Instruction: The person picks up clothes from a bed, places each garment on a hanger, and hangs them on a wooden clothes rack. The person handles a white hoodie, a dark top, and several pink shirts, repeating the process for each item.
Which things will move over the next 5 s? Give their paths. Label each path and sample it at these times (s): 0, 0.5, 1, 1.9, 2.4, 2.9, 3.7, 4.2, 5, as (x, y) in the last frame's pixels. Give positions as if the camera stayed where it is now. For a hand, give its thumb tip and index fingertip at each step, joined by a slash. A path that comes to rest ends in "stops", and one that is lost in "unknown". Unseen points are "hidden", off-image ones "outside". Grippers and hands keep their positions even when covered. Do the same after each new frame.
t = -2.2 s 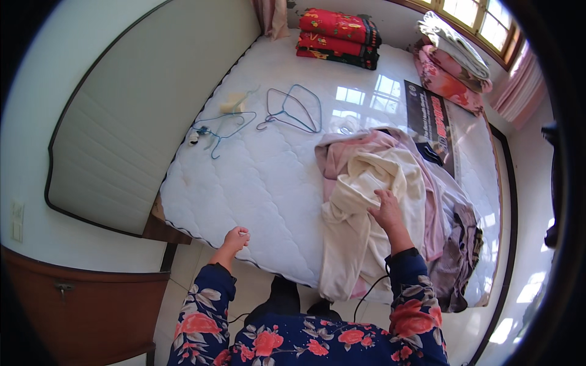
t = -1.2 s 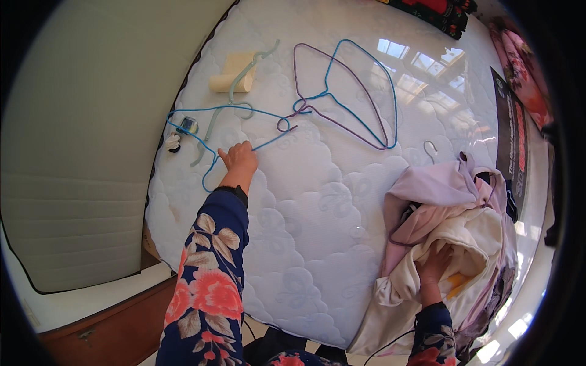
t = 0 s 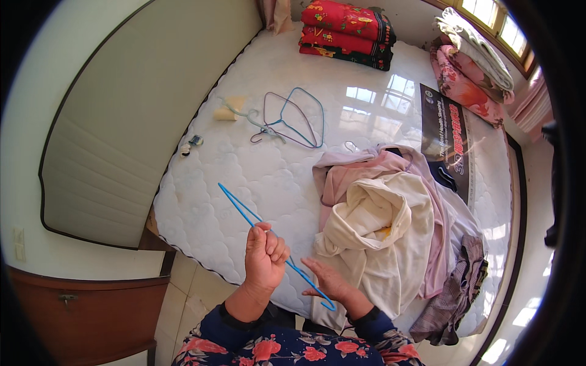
white hoodie: (377, 238) (377, 238) (373, 243) (383, 262) (397, 283) (474, 256) (397, 306) (398, 326) (445, 357)
blue wire hanger: (273, 245) (344, 268) (452, 285) (427, 309) (468, 346) hidden hidden (457, 344) (463, 358)
left hand: (255, 227)/(267, 229) (333, 226)/(345, 228) (339, 216)/(326, 208) (380, 319)/(380, 313) (391, 269)/(393, 249) (533, 211)/(537, 199) (394, 299)/(398, 287) (414, 308)/(413, 301) (485, 353)/(493, 342)
right hand: (305, 292)/(305, 259) (338, 311)/(342, 286) (410, 307)/(426, 294) (377, 322)/(384, 308) (417, 349)/(437, 331) unknown

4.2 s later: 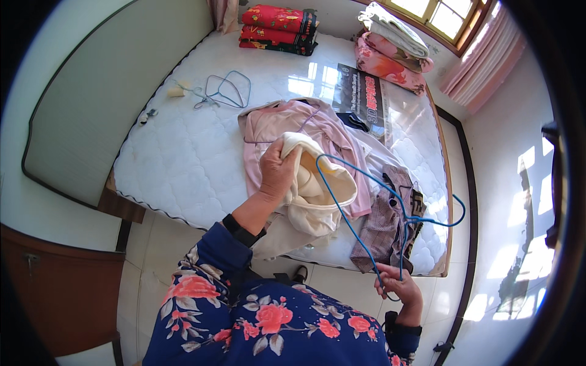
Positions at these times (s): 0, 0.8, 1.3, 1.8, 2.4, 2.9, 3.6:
white hoodie: (307, 197) (384, 220) (342, 212) (384, 203) (398, 167) (309, 212) (265, 298)
blue wire hanger: (385, 215) (408, 247) (377, 245) (398, 230) (366, 105) (308, 138) (210, 201)
left hand: (297, 147)/(296, 144) (391, 160)/(393, 148) (329, 174)/(310, 179) (376, 170)/(361, 165) (265, 51)/(262, 54) (111, 212)/(128, 184) (153, 264)/(156, 257)
right hand: (384, 281)/(378, 264) (381, 264)/(378, 253) (364, 277)/(358, 266) (367, 249)/(358, 235) (372, 188)/(377, 178) (268, 223)/(258, 201) outside

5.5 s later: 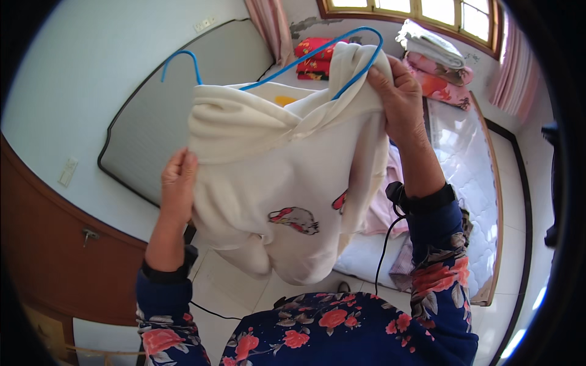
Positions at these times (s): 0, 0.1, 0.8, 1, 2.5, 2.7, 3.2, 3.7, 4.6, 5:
white hoodie: (284, 174) (306, 162) (356, 203) (352, 210) (351, 211) (351, 212) (349, 212) (363, 199) (360, 202) (352, 207)
blue wire hanger: (279, 78) (302, 64) (351, 186) (345, 189) (355, 190) (357, 188) (354, 190) (345, 175) (327, 206) (322, 205)
left hand: (190, 155)/(195, 150) (211, 141)/(214, 135) (306, 186)/(304, 186) (300, 191)/(299, 191) (311, 181)/(310, 180) (314, 180)/(313, 178) (310, 184)/(308, 181) (356, 193)/(353, 187) (343, 231)/(350, 224) (335, 230)/(339, 227)
right hand: (367, 77)/(364, 66) (394, 59)/(391, 48) (381, 195)/(391, 176) (320, 237)/(314, 211) (376, 303)/(360, 278) (457, 238)/(451, 223) (364, 215)/(372, 217) (361, 202)/(361, 199) (360, 196)/(359, 194) (352, 211)/(352, 215)

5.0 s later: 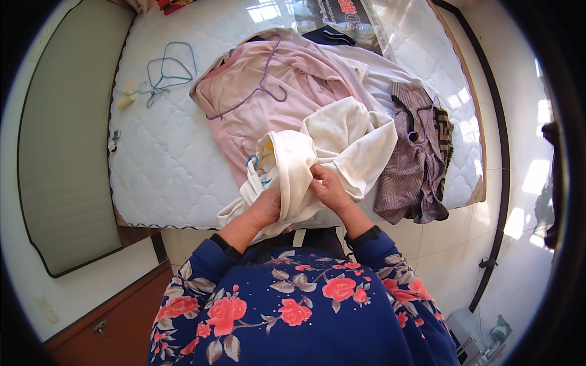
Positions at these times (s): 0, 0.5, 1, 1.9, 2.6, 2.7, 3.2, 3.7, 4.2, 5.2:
white hoodie: (302, 165) (312, 166) (321, 164) (321, 166) (368, 140) (371, 137) (313, 203) (316, 217) (325, 208) (307, 216)
blue wire hanger: (261, 178) (272, 175) (280, 168) (256, 174) (282, 117) (274, 137) (281, 128) (315, 201) (360, 151) (252, 241)
left hand: (294, 206)/(296, 195) (305, 198)/(309, 186) (313, 180)/(319, 174) (315, 199)/(317, 179) (300, 192)/(304, 161) (298, 194)/(301, 169) (283, 222)/(276, 200) (293, 243)/(289, 232) (267, 240)/(264, 227) (248, 289)/(249, 277)
right hand: (306, 176)/(307, 175) (339, 153)/(335, 158) (335, 161)/(338, 162) (363, 171)/(367, 159) (513, 175)/(501, 137) (524, 151)/(508, 113) (366, 154)/(366, 120) (315, 210)/(305, 205) (359, 137)/(334, 135) (341, 149)/(325, 150)

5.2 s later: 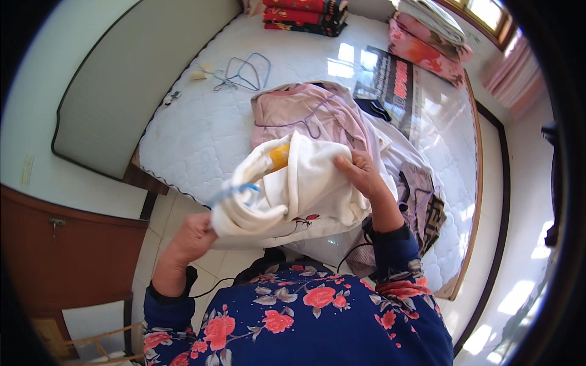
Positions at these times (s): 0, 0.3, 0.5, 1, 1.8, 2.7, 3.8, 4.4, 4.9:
white hoodie: (293, 192) (255, 175) (223, 170) (124, 242) (146, 350) outside outside (114, 360) outside
blue wire hanger: (249, 188) (174, 147) (90, 139) (34, 300) outside hidden hidden outside outside
left hand: (222, 227)/(228, 219) (179, 215)/(181, 199) (115, 206)/(120, 191) (74, 318)/(73, 307) outside outside outside outside outside
right hand: (333, 157)/(324, 160) (252, 146)/(259, 116) (199, 156)/(199, 117) (59, 289)/(51, 266) (101, 362)/(93, 357) outside outside (93, 363)/(90, 359) outside

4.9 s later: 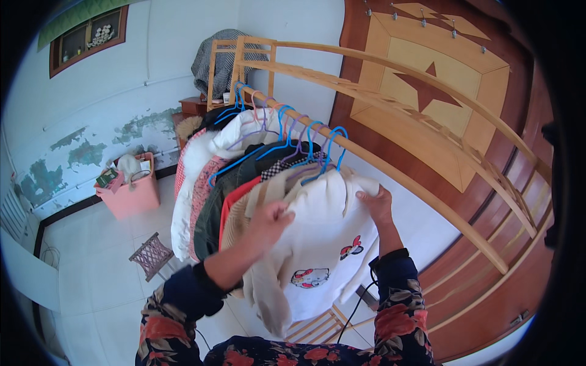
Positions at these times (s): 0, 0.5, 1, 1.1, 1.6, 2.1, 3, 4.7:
white hoodie: (320, 247) (311, 240) (307, 239) (311, 238) (311, 238) (311, 238) hidden hidden
left hand: (295, 215)/(294, 213) (285, 222)/(283, 216) (276, 218)/(270, 209) (273, 219)/(268, 211) (274, 217)/(263, 194) outside unknown
right hand: (357, 194)/(362, 184) (338, 189)/(345, 178) (354, 242)/(370, 226) (358, 273)/(367, 258) outside unknown

